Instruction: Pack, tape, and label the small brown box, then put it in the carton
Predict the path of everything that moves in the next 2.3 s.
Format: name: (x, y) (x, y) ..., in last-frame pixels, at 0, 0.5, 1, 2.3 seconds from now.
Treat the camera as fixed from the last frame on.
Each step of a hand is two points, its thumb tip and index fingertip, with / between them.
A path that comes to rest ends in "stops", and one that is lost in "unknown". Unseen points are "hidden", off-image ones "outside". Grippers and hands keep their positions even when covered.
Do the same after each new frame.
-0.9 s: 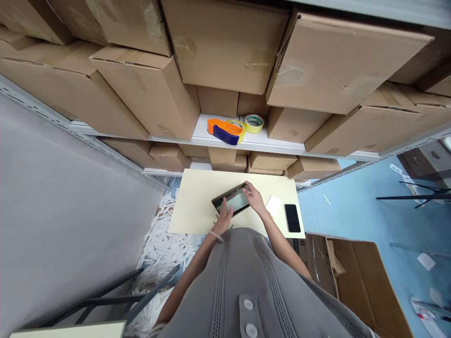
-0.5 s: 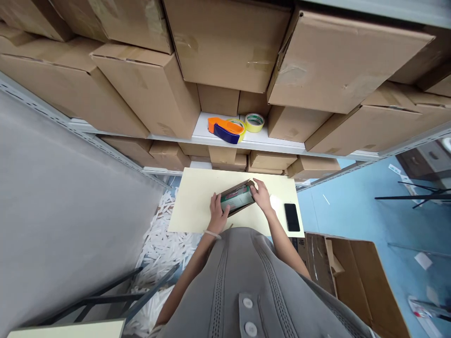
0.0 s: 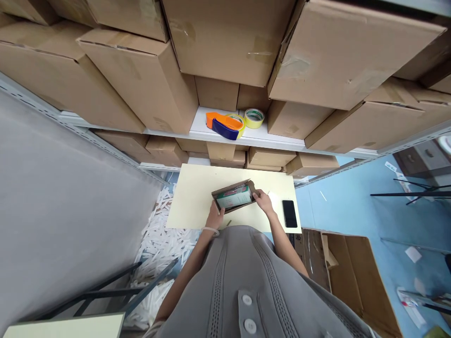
left hand: (224, 206)/(215, 196) (243, 201)/(243, 195) (249, 197)/(246, 194) (246, 198)/(244, 198)

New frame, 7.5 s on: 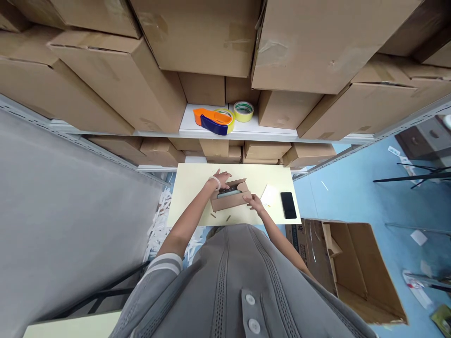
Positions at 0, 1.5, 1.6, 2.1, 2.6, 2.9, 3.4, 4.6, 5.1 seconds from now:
orange and blue tape dispenser: (214, 121) (214, 121) (214, 121) (212, 121) (241, 131) (245, 181) (244, 186) (229, 191) (223, 193)
left hand: (227, 188)/(231, 179) (241, 196)/(239, 183) (240, 195)/(238, 182) (240, 193)/(236, 182) (240, 193)/(235, 181) (239, 192)/(237, 186) (230, 191)/(232, 184) unknown
right hand: (244, 197)/(247, 197) (243, 196)/(247, 195) (244, 191)/(248, 186) (214, 124)/(216, 119) (246, 119)/(241, 132) (244, 168)/(253, 177) (244, 174)/(255, 181) (231, 180)/(238, 190) (223, 182)/(232, 191)

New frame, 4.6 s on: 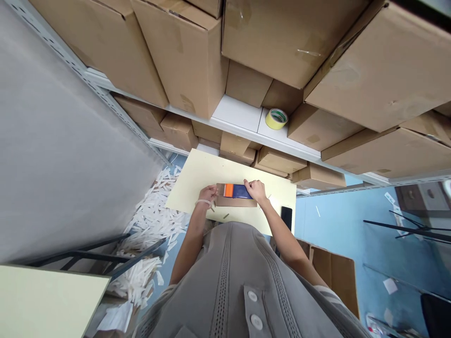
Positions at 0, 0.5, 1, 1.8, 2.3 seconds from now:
orange and blue tape dispenser: (237, 191) (230, 190) (230, 191) (232, 192) (279, 198)
right hand: (244, 180)/(248, 193) (236, 180)/(241, 191) (236, 181)/(241, 192) (237, 182)/(241, 192) (285, 189)/(289, 199)

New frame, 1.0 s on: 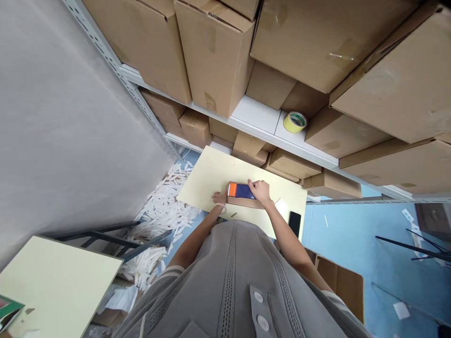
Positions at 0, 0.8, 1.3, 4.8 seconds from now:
small brown cardboard box: (245, 197) (246, 197) (248, 195) (252, 174)
orange and blue tape dispenser: (240, 191) (242, 191) (289, 203) (239, 209)
right hand: (249, 181)/(252, 192) (249, 182)/(252, 192) (298, 194)/(301, 205) (248, 197)/(245, 200)

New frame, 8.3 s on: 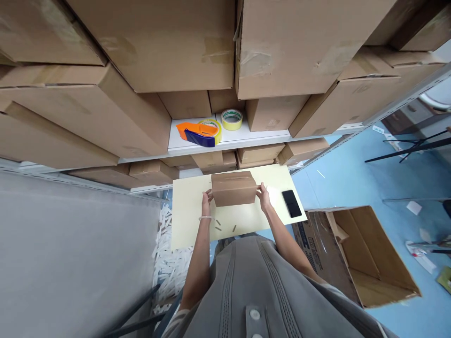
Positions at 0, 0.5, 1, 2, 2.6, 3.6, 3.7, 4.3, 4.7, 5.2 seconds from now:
small brown cardboard box: (233, 188) (235, 185) (234, 192) (229, 199) stops
left hand: (202, 191)/(212, 189) (199, 191)/(208, 186) (198, 195)/(207, 195) (201, 202)/(206, 202) (202, 199)/(205, 202) (273, 204)/(270, 196) (272, 203)/(270, 195) (270, 205)/(269, 199) (269, 193)/(266, 190) (272, 189)/(274, 185)
right hand: (262, 182)/(256, 189) (262, 184)/(256, 184) (266, 187)/(260, 191) (255, 192)/(255, 196) (260, 198)/(259, 202) (278, 199)/(277, 197) (278, 198)/(276, 197) (277, 201)/(276, 199) (282, 203)/(277, 202) (274, 203)/(273, 194)

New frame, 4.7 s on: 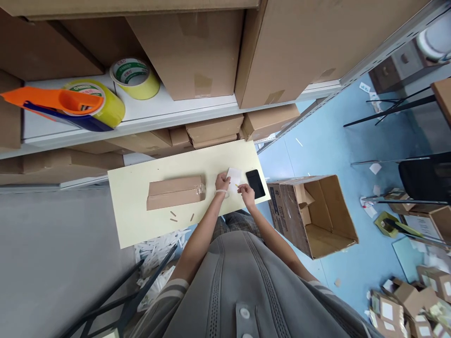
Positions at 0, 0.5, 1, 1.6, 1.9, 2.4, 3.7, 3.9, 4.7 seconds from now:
white shipping label: (234, 179) (233, 178) (233, 171) (219, 165) (196, 188) (144, 206) (139, 223) (138, 224) (125, 225)
left hand: (229, 178)/(226, 174) (229, 175)/(233, 169) (227, 163)/(227, 166) (212, 164)/(214, 163) (182, 198)/(194, 192) (141, 229)/(146, 217) (132, 235)/(141, 229) (132, 235)/(140, 230) (85, 231)/(100, 226)
right hand: (242, 189)/(237, 187) (234, 188)/(235, 177) (233, 190)/(236, 176) (231, 188)/(233, 177) (212, 200)/(205, 206) (153, 229)/(160, 227) (141, 232)/(141, 232) (140, 233)/(140, 234) (135, 241)/(140, 243)

